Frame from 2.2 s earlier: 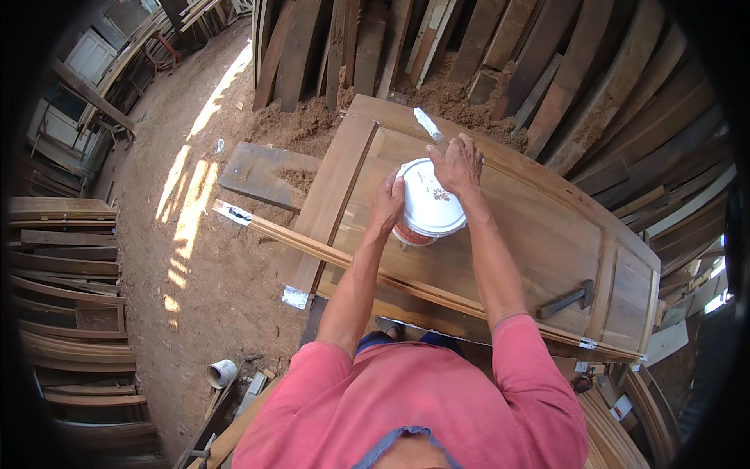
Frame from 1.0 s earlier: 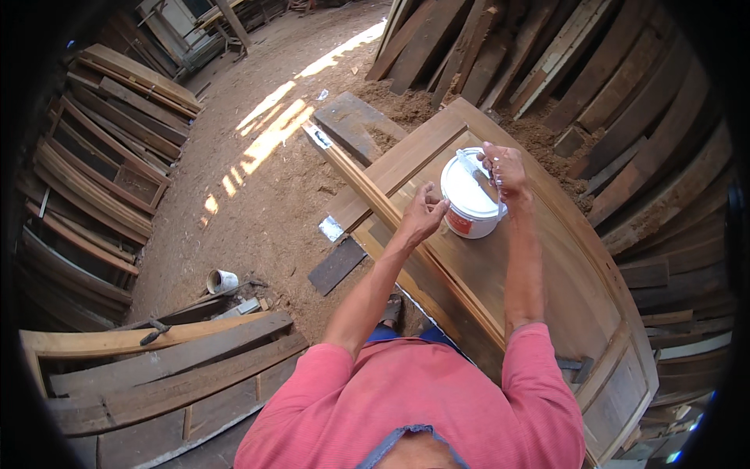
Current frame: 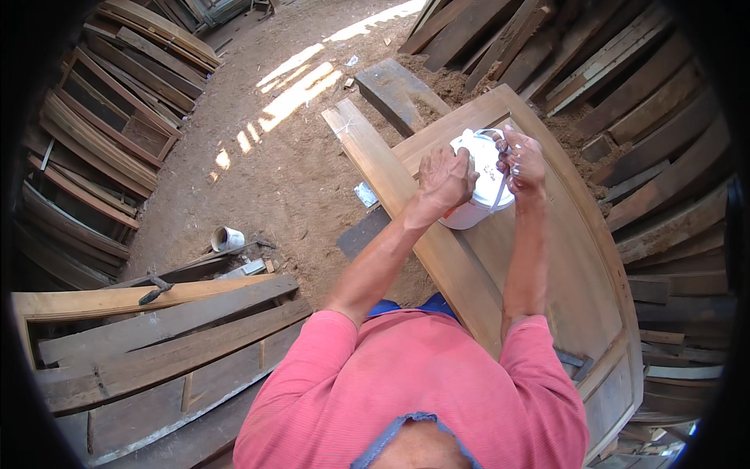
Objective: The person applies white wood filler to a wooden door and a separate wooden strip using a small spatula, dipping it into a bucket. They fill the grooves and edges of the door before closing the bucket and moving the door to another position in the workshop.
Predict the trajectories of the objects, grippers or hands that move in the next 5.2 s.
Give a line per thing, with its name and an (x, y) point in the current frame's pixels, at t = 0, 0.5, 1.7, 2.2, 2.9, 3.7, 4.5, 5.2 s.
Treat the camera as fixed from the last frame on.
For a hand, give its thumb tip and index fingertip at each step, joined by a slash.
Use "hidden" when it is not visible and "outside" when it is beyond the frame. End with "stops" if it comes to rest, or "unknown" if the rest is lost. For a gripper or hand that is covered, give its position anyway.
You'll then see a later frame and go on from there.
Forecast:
white lidded filler bucket with red label: (478, 183) (481, 181) (536, 191) (546, 188) (244, 221) (227, 214) (237, 217) (236, 217)
small wooden-handled spatula: (466, 145) (457, 151) (231, 218) stops
long grooved wooden strip: (445, 256) (445, 256) (458, 233) (463, 236) (278, 240) (278, 240) hidden hidden
left hand: (471, 177)/(458, 158) (449, 165)/(442, 146) (461, 250)/(466, 248) (453, 245)/(467, 216) (270, 223)/(269, 206) (200, 327)/(199, 338) (207, 341)/(217, 357) (214, 339)/(222, 353)
right hand: (506, 123)/(495, 137) (511, 130)/(500, 142) (627, 157)/(599, 149) (622, 142)/(588, 137) (232, 157)/(253, 166) (221, 202)/(227, 203) (247, 220)/(252, 219) (252, 211)/(253, 212)

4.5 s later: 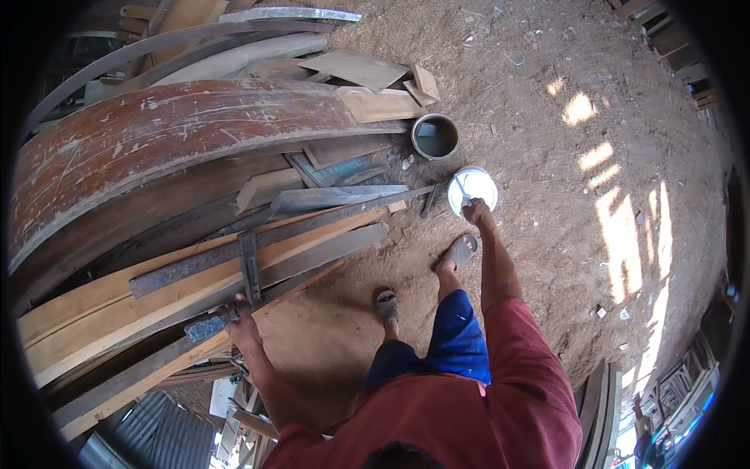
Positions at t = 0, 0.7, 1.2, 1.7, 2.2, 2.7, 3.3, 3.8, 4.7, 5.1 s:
left hand: (239, 296)/(231, 298) (248, 289)/(239, 291) (317, 260)/(294, 255) (516, 201)/(500, 186) (600, 193)/(581, 183) (692, 156)/(684, 146) (704, 174)/(696, 170) unknown
right hand: (465, 206)/(468, 205) (470, 243)/(470, 238) (527, 243)/(525, 245) (591, 265)/(596, 264) (670, 296)/(665, 300) (639, 300)/(638, 296) (712, 285)/(709, 284) (711, 285)/(709, 286) unknown

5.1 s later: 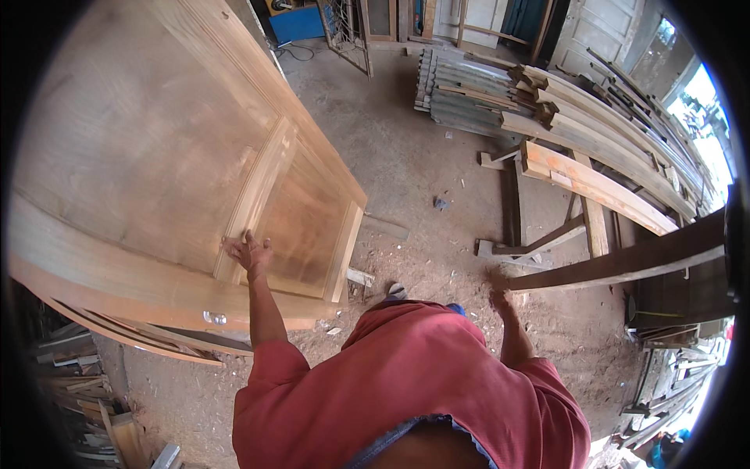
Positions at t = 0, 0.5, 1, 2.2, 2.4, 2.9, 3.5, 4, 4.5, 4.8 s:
left hand: (267, 241)/(245, 231) (268, 231)/(249, 232) (257, 220)/(238, 226) (247, 46)/(223, 41) (241, 52)/(220, 44) (237, 62)/(215, 53) (323, 134)/(305, 137) (393, 218)/(385, 228) (407, 237)/(406, 246) (419, 257)/(422, 265)
right hand: (489, 294)/(490, 299) (473, 246)/(476, 249) (418, 156)/(419, 155) (426, 142)/(426, 141) (454, 143)/(456, 143) (392, 134)/(396, 135) (411, 142)/(410, 141) (386, 185)/(380, 187) (402, 241)/(402, 253) (410, 262)/(414, 269)

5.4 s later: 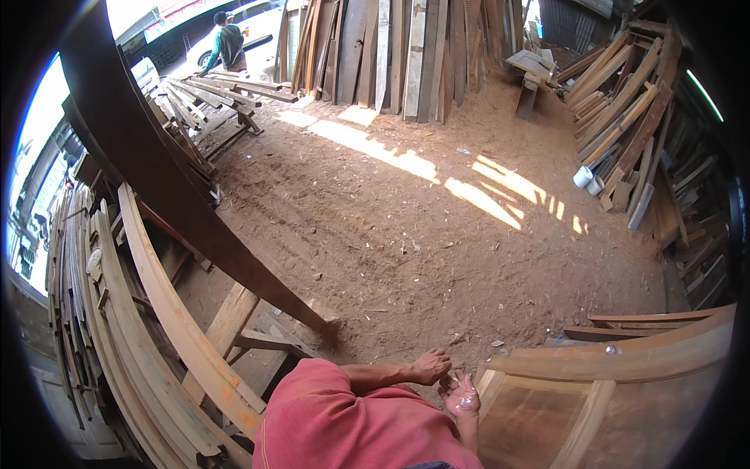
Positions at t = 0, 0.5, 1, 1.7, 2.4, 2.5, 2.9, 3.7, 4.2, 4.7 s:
left hand: (443, 376)/(443, 370) (443, 378)/(442, 372) (436, 376)/(430, 372) (435, 379)/(427, 374) (421, 372)/(420, 370) (417, 371)/(418, 369) (422, 372)/(420, 368) (445, 380)/(440, 374) (436, 379)/(430, 373) (436, 397)/(434, 392)
right hand: (470, 376)/(458, 371) (476, 380)/(465, 376) (482, 384)/(473, 382) (476, 378)/(465, 378) (468, 380)/(459, 380) (468, 379)/(458, 380) (468, 379)/(457, 381) (472, 406)/(462, 406) (467, 393)/(458, 395) (467, 416)/(457, 417)

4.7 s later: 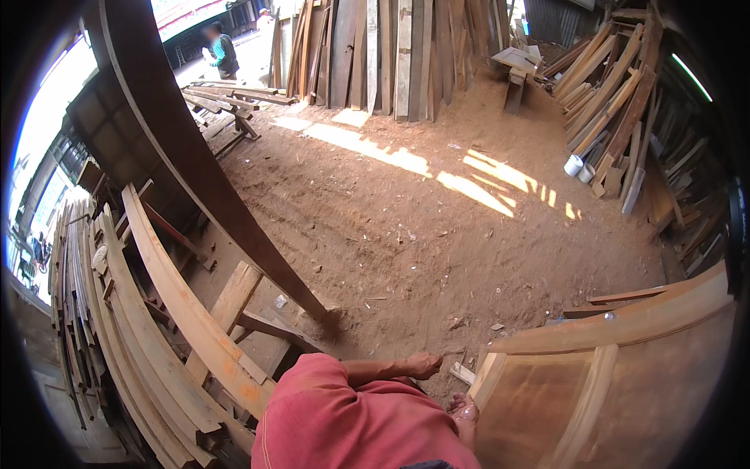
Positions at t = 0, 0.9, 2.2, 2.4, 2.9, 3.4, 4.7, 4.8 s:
light wooden panel door with keyhole: (627, 387) (627, 387) hidden hidden hidden hidden (654, 424) (656, 429)
left hand: (437, 372)/(435, 368) (474, 404)/(472, 398) (685, 329)/(693, 291) (670, 331)/(678, 289) (670, 331)/(677, 288) (668, 333)/(676, 289) (669, 327)/(679, 286) (675, 359)/(695, 319)
right hand: (470, 394)/(460, 394) outside outside outside unknown

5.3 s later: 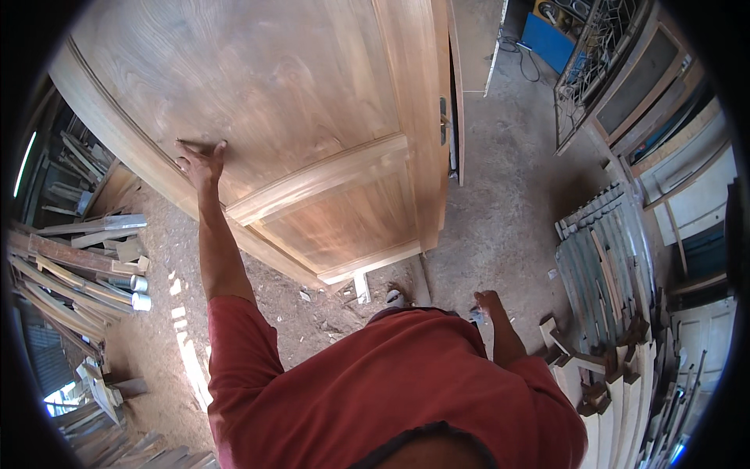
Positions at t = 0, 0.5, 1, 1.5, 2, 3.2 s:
left hand: (224, 142)/(176, 144) (360, 325)/(356, 323) (368, 337)/(368, 340) (388, 343)/(381, 339) (389, 333)/(385, 335) (326, 347)/(328, 351)
right hand: (473, 293)/(475, 302) (483, 299)/(486, 308) (470, 286)/(473, 290) (488, 298)/(492, 305) (479, 291)/(481, 296) (395, 246)/(403, 239)

